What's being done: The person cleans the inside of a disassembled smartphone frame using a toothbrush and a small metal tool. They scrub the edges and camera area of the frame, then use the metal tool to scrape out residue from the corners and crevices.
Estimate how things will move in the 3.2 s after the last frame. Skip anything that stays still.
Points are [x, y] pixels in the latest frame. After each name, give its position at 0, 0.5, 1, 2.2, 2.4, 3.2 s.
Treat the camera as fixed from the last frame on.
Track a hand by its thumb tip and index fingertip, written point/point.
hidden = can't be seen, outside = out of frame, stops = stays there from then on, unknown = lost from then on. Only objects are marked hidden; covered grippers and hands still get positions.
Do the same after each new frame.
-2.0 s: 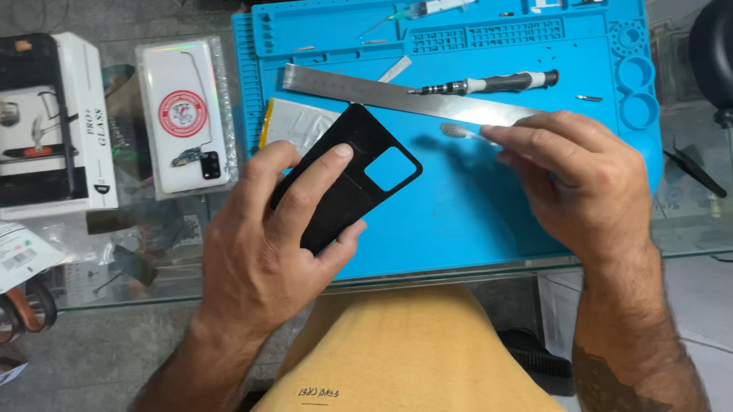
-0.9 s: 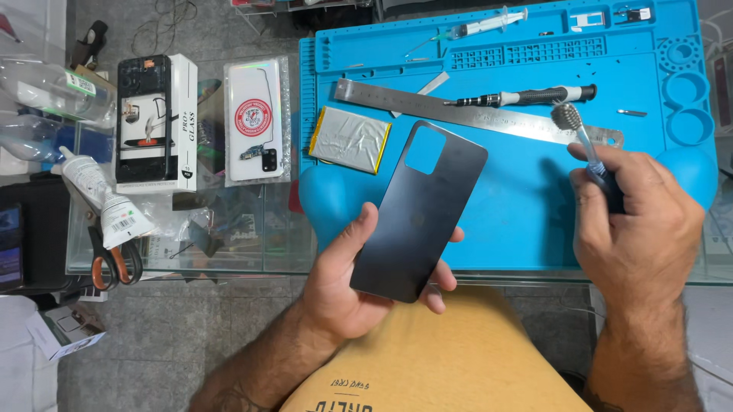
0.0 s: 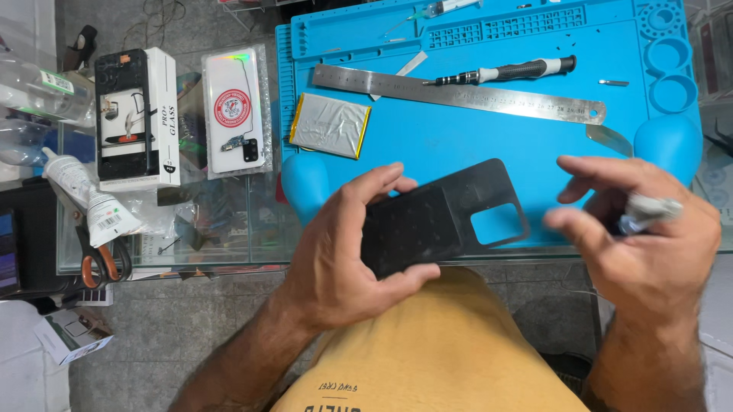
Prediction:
black phone back cover: [439, 221] [435, 228] [427, 203] [427, 206] [431, 206] [417, 215]
toothbrush with clear and blue handle: [636, 220] [549, 277] [551, 259] [534, 256] [553, 267] [618, 229]
left hand: [434, 273]/[395, 169] [428, 274]/[418, 173] [396, 251]/[369, 131] [400, 260]/[373, 135] [403, 254]/[374, 135] [378, 263]/[350, 137]
right hand: [543, 208]/[570, 165] [478, 277]/[496, 193] [476, 268]/[497, 178] [475, 275]/[493, 178] [477, 269]/[505, 182] [536, 228]/[514, 191]

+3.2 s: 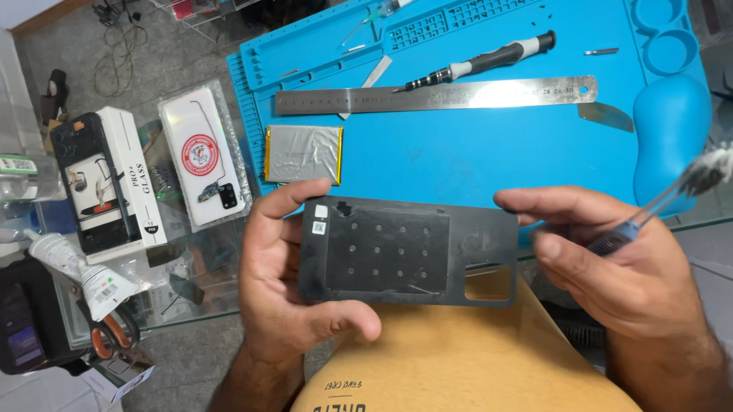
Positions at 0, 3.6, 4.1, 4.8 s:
black phone back cover: [408, 252] [200, 295] [211, 283] [211, 283]
toothbrush with clear and blue handle: [629, 229] hidden hidden [559, 169]
left hand: [370, 332]/[319, 183] [152, 325]/[112, 308] [106, 260]/[1, 281] [134, 227]/[35, 248]

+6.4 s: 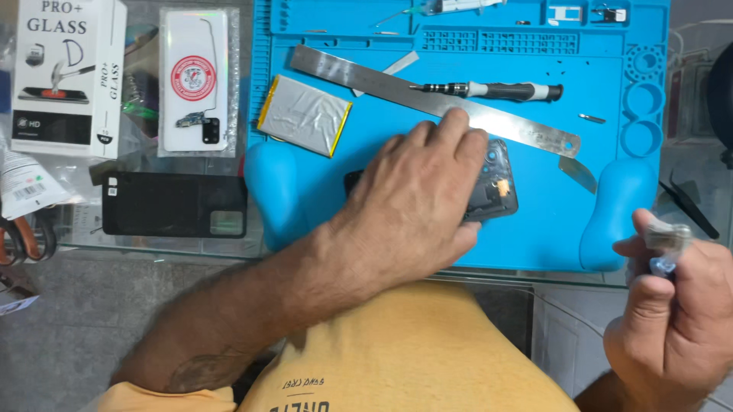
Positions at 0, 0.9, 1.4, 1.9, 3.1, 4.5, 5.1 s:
toothbrush with clear and blue handle: [662, 263] [527, 269] [486, 250] [475, 240] [469, 235] [519, 238] [556, 246]
black smartphone midframe with camera lenses: [441, 185] [433, 188] [419, 189] stops
left hand: [472, 226]/[473, 149] [394, 247]/[394, 146] [391, 242]/[391, 158] stops
right hand: [655, 276]/[649, 216] [552, 273]/[523, 261] [511, 258]/[481, 247] [501, 247]/[466, 239] [497, 247]/[457, 233] [552, 245]/[514, 230] [570, 246]/[566, 242]

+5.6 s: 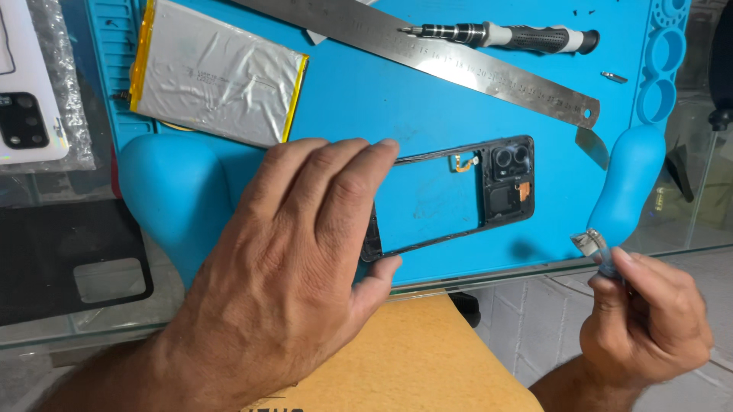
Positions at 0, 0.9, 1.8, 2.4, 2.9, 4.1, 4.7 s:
toothbrush with clear and blue handle: [608, 267] [578, 175] [572, 181] stops
black smartphone midframe with camera lenses: [444, 197] [355, 219] [295, 186] [270, 150] [244, 138] [255, 143] [263, 134]
clear syringe with green needle hub: hidden hidden hidden [693, 222] [661, 212] [650, 210] [681, 190]
left hand: [400, 272]/[394, 150] [292, 282]/[276, 172] [266, 272]/[172, 153] [258, 253]/[116, 126] [254, 242]/[72, 109] [256, 246]/[96, 100] [262, 252]/[101, 88]
right hand: [597, 268]/[621, 256] [585, 184]/[591, 172] unknown

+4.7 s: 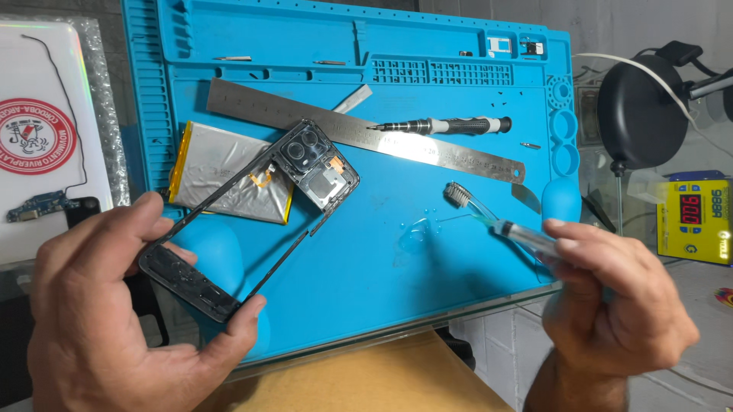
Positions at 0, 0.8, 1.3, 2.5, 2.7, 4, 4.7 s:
toothbrush with clear and blue handle: [495, 224] [495, 224] [495, 224] [460, 288] [444, 249] [415, 287] [415, 208]
black smartphone midframe with camera lenses: [254, 220] [257, 226] [249, 224] [253, 223] [248, 219] [229, 221] [206, 213]
clear syringe with green needle hub: [538, 241] [486, 30] [396, 38] stops
left hand: [255, 313]/[139, 202] [252, 308]/[143, 210] [247, 303]/[137, 213] [249, 305]/[136, 207] [247, 305]/[133, 206] [230, 318]/[62, 223] [212, 321]/outside
right hand: [577, 246]/[564, 252] [488, 49]/[513, 30] [476, 136]/[487, 112] [486, 304]/[462, 283] [480, 275]/[456, 254] [464, 289]/[423, 271] [465, 227]/[414, 207]

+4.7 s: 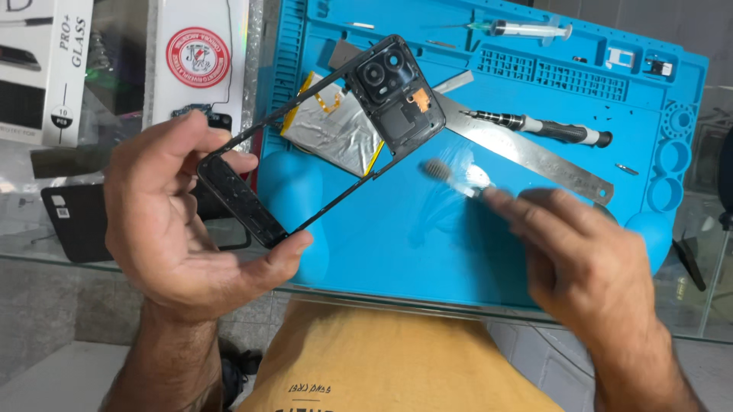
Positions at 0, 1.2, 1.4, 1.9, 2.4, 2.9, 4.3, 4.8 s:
toothbrush with clear and blue handle: [490, 196] [512, 262] [502, 260] [489, 306] [507, 298] [488, 313] [541, 214] [466, 299]
black smartphone midframe with camera lenses: [322, 142] [325, 138] [323, 142] [325, 141] [328, 146] [330, 152] [333, 155] [340, 169]
left hand: [302, 233]/[184, 121] [301, 232]/[189, 120] [303, 232]/[192, 120] [299, 234]/[190, 121] [303, 235]/[200, 122] [306, 242]/[200, 130] [304, 239]/[205, 133] [320, 250]/[222, 146]
right hand: [537, 226]/[490, 193] [561, 289]/[521, 262] [559, 292]/[514, 255] [557, 321]/[512, 289] [577, 319]/[528, 285] [563, 320]/[514, 292] [570, 255]/[537, 228] [522, 319]/[478, 288]

